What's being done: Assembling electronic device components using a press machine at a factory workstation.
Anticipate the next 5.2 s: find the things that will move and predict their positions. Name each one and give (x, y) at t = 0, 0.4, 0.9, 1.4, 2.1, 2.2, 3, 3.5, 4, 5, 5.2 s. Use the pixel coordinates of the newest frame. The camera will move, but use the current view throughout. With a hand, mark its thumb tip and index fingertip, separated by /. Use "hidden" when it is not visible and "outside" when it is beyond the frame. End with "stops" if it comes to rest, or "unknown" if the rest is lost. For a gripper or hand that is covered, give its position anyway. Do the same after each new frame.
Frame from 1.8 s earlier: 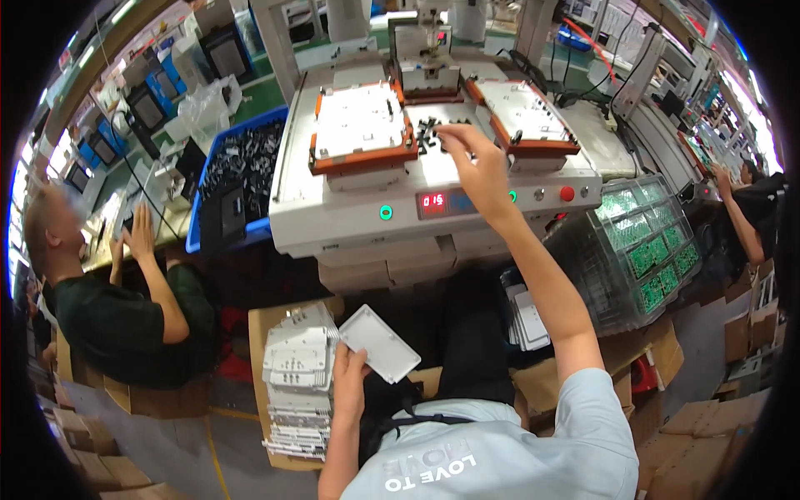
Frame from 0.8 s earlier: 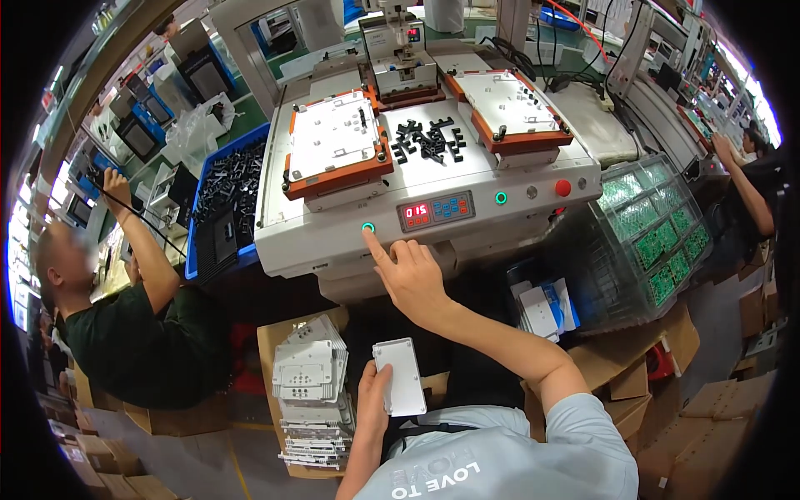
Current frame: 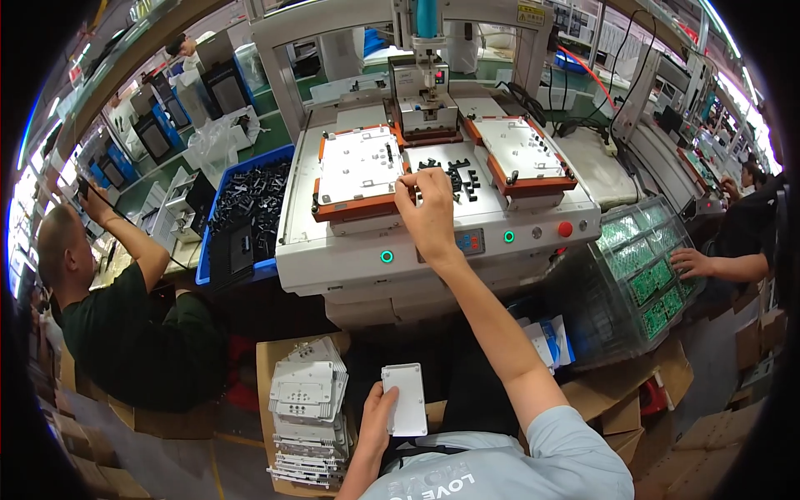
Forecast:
small white plastic cover: (405, 400) (401, 398) (396, 402) (397, 402) (395, 403) (394, 404) (404, 399) (413, 397) (414, 397) (429, 394) (427, 393)
left hand: (394, 389)/(398, 386) (390, 388)/(394, 385) (384, 393)/(389, 390) (385, 393)/(389, 389) (384, 395)/(387, 391) (382, 395)/(385, 391) (394, 389)/(396, 383) (402, 388)/(405, 384) (402, 391)/(396, 381) (418, 382)/(419, 372) (417, 378)/(419, 372)
right hand: (402, 185)/(407, 185) (402, 150)/(399, 148) (394, 124)/(388, 123) (380, 127)/(378, 119) (322, 213)/(319, 198) (341, 238)/(338, 216) (423, 244)/(420, 231) (558, 167)/(564, 165) (539, 125)/(544, 132) (529, 152)/(539, 163) (529, 129)/(532, 133)

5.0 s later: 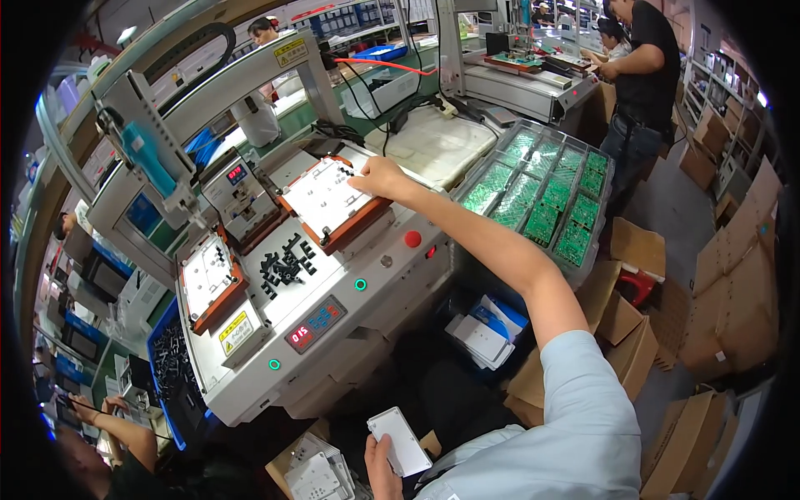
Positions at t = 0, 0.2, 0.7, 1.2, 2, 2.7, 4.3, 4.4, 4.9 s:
small white plastic cover: (400, 441) (398, 442) (395, 444) (379, 427) (379, 455) (403, 429) (414, 461) (414, 459) (427, 427)
large white plastic panel: (328, 195) (318, 186) (474, 130) (518, 157) (510, 162) stops
left hand: (382, 439)/(382, 428) (380, 435)/(381, 428) (381, 440)/(381, 432) (373, 434)/(368, 424) (361, 450)/(360, 439) (390, 427)/(388, 418) (397, 458)/(389, 451) (397, 456)/(390, 449) (417, 420)/(416, 418)
right hand: (351, 183)/(368, 184) (330, 167)/(341, 166) (499, 125)/(496, 132) (532, 147)/(533, 145) (483, 347)/(487, 320) (462, 394)/(460, 391) (433, 413)/(434, 405) (435, 412)/(435, 404) (417, 386)/(420, 380)

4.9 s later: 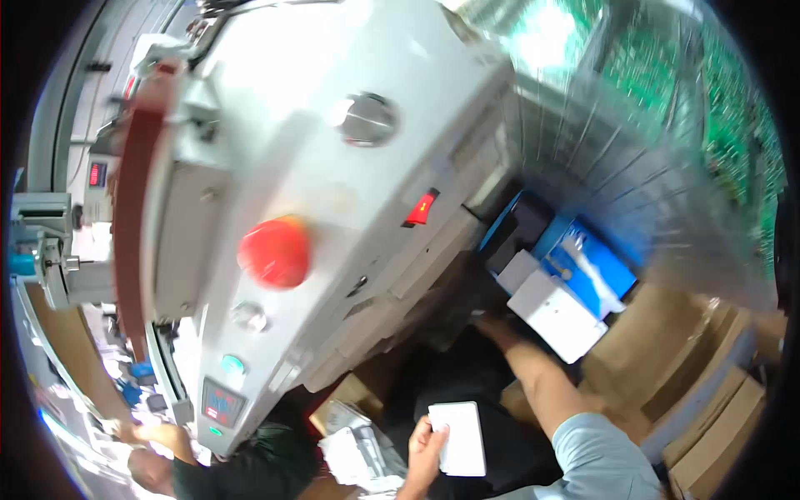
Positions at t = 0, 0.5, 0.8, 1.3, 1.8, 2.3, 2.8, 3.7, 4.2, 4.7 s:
small white plastic cover: (458, 437) (458, 410) (422, 396) (383, 481) outside (404, 472) (444, 444) (596, 338) (552, 377) (552, 329)
small white plastic cover: hidden hidden (444, 341) (458, 446) (475, 480) (477, 454) (500, 422) (635, 333) (621, 390) (614, 366)
left hand: (446, 428)/(445, 421) (459, 394)/(465, 384) (416, 390)/(416, 375) (372, 475)/(373, 456) (409, 483)/(427, 495) (395, 450)/(387, 442) (385, 444)/(359, 440) (369, 451)/(357, 446) stops
right hand: (469, 313)/(474, 300) (486, 338)/(473, 326) (466, 356)/(461, 341) (458, 440)/(451, 426) (420, 459)/(423, 454) (427, 424)/(431, 426) (452, 394)/(454, 393) (629, 265)/(621, 257) (585, 337)/(584, 321) (591, 324)/(590, 300)

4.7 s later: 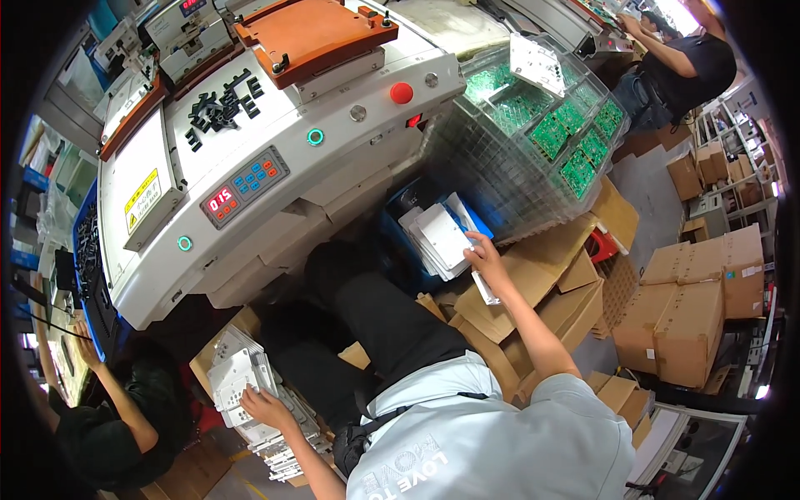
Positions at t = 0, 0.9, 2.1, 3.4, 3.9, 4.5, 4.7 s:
small white plastic cover: (485, 286) (489, 287) (397, 359) (343, 250) (228, 101) (202, 124) (202, 124)
large white ribbed plastic panel: (232, 379) (234, 368) (223, 372) (245, 361) (268, 380) (259, 435) (252, 448)
left hand: (260, 392)/(248, 386) (269, 385)/(251, 379) (245, 378)/(234, 375) (264, 407)/(224, 384) (285, 412)/(260, 387) (273, 423)/(284, 394) (258, 420)/(269, 388)
right hand: (466, 251)/(465, 239) (480, 246)/(480, 241) (379, 312)/(372, 326) (370, 259)/(366, 253) (231, 108)/(246, 84) (185, 133)/(184, 113) (117, 277)/(106, 281)

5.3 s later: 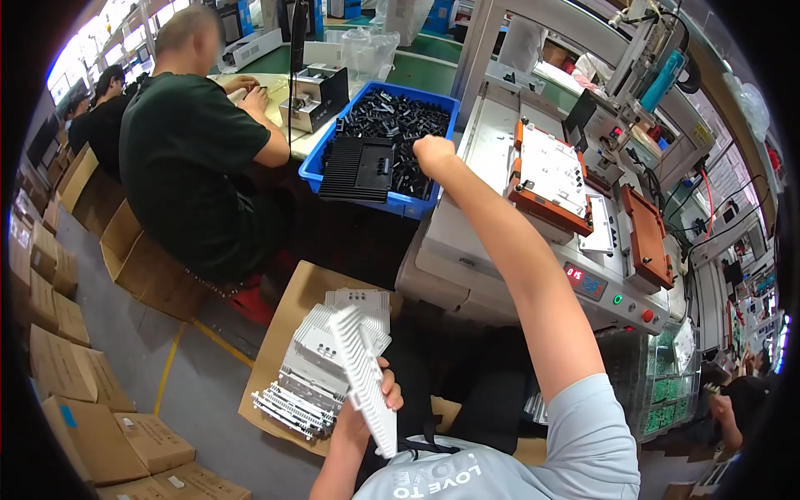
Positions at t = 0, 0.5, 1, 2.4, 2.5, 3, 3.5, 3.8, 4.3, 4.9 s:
small white plastic cover: (598, 225) (598, 225) (598, 225) (598, 225) (598, 225) (599, 222) (577, 306) (509, 345) (514, 356) hidden
large white ribbed plastic panel: (364, 380) (391, 321) (462, 353) (457, 368) (460, 372) (460, 379) (476, 351) (479, 354) (494, 365) (499, 389)
small black plastic insert: hidden (426, 286) (531, 337) (503, 357) (487, 357) (487, 365) (501, 333) hidden hidden hidden
left hand: (358, 372)/(385, 363) (389, 351)/(362, 323) (432, 365)/(420, 334) (438, 368)/(439, 349) (444, 375)/(439, 352) (443, 379)/(440, 357) (465, 365)/(459, 343) (481, 371)/(471, 347) (483, 365)/(478, 348) (483, 353)/(519, 380)
right hand: (429, 158)/(425, 157) (443, 291)/(441, 280) (532, 348)/(535, 335) (507, 358)/(504, 345) (531, 337)/(533, 323) (603, 244)/(603, 238) (594, 329)/(615, 307) (517, 366)/(534, 348) (519, 376)/(526, 347) (548, 405)/(553, 389)

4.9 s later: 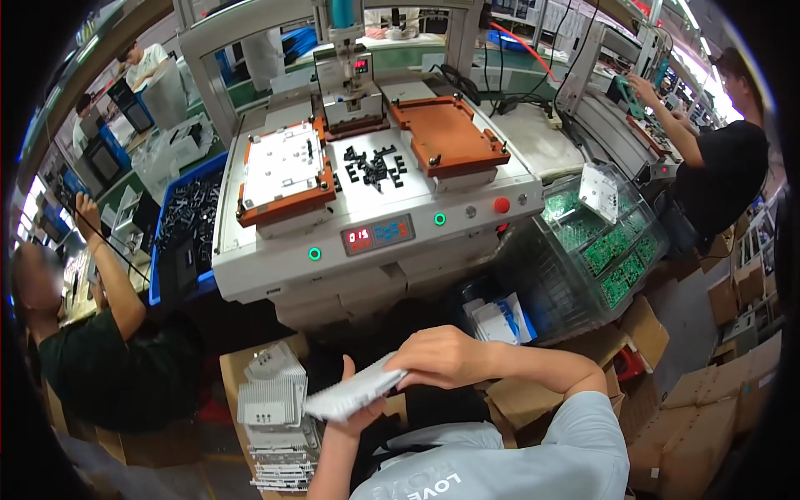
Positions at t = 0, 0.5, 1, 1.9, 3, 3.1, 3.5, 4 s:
large white ribbed plastic panel: (356, 386) (488, 101) (439, 130) (445, 130) stops
left hand: (345, 356)/(392, 360) (326, 383)/(356, 377) (294, 405)/(307, 398) (292, 396)/(300, 387) (291, 395)/(300, 386) (293, 395)/(300, 386) (302, 386)/(310, 377) (303, 394)/(309, 387)
right hand: (407, 379)/(395, 363) (514, 84)/(511, 89) (461, 119)/(479, 132) (452, 98)/(445, 100) (445, 101)/(441, 101) (454, 102)/(448, 102) (497, 141)/(491, 149) (485, 145)/(486, 144)

